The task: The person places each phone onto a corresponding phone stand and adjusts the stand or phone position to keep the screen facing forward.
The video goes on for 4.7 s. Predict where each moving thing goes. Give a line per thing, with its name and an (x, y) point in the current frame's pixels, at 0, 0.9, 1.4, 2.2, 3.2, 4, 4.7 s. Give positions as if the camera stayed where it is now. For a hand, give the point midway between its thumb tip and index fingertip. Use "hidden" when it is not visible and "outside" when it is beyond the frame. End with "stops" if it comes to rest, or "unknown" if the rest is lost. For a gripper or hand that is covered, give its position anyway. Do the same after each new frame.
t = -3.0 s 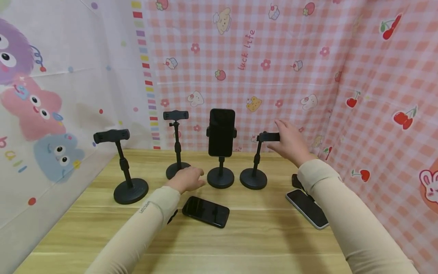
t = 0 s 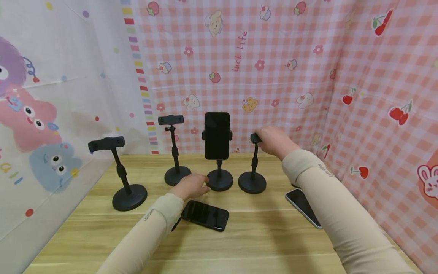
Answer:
right hand: (254, 141) (259, 138) (264, 139) (279, 152) (296, 185) (304, 206) (304, 211)

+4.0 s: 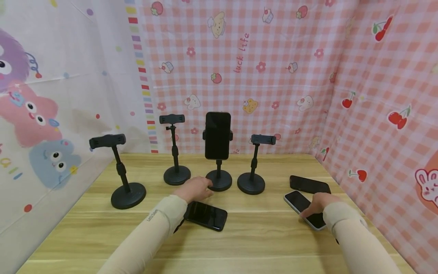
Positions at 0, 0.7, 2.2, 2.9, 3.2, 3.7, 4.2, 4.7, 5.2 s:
phone with light blue edges: (303, 207) (304, 208) (303, 208) (300, 206) (296, 203) (285, 188) (283, 181) (281, 179) (283, 173)
left hand: (212, 188) (212, 188) (214, 190) (213, 194) (210, 194) (216, 191) (219, 189) (223, 189) (227, 187)
right hand: (302, 207) (303, 212) (304, 211) (300, 209) (295, 206) (283, 198) (279, 193) (276, 191) (275, 185)

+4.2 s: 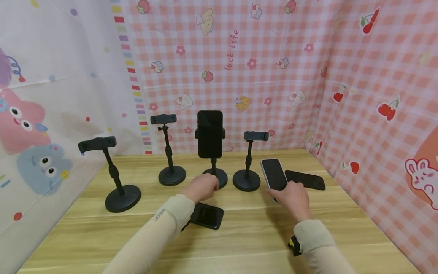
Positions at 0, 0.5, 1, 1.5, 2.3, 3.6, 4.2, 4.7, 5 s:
phone with light blue edges: (275, 177) (273, 176) (275, 170) (277, 165) (280, 161) (271, 150) (269, 148) (267, 141) (264, 138)
left hand: (214, 188) (218, 187) (222, 185) (228, 177) (235, 167) (246, 140) (248, 139) (251, 141) (250, 142)
right hand: (273, 189) (270, 188) (269, 182) (272, 177) (273, 173) (265, 163) (264, 160) (260, 155) (257, 153)

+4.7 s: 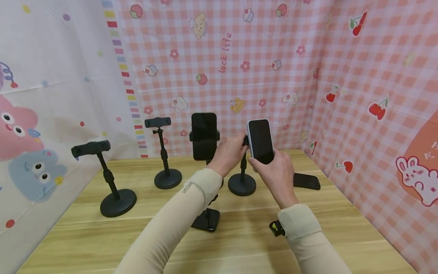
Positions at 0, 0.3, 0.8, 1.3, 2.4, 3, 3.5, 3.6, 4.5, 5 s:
right hand: (254, 156) (252, 154) (249, 151) (248, 151) (250, 150) (252, 149) (255, 148) (254, 148) (254, 147) (255, 143)

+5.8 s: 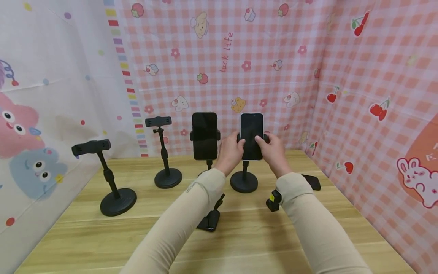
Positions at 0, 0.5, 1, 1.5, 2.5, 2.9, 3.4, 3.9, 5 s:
left hand: (240, 134) (238, 134) (238, 135) (238, 136) (238, 137) (239, 137) (238, 137) (240, 139) (241, 153)
right hand: (254, 137) (253, 137) (252, 138) (253, 138) (253, 139) (253, 138) (253, 138) (255, 137) (253, 148)

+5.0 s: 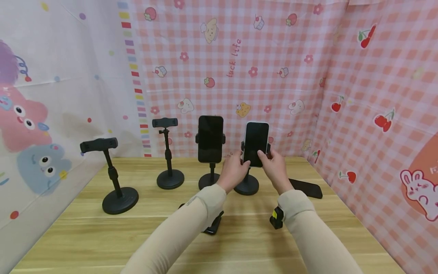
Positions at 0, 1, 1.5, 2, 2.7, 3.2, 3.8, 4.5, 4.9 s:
left hand: (245, 157) (244, 169) (242, 178) (234, 193) (213, 195) (198, 194) (182, 188) (170, 179) (167, 175)
right hand: (257, 152) (253, 164) (252, 171) (249, 180) (249, 199) (248, 205) (248, 208) (248, 210) (247, 212)

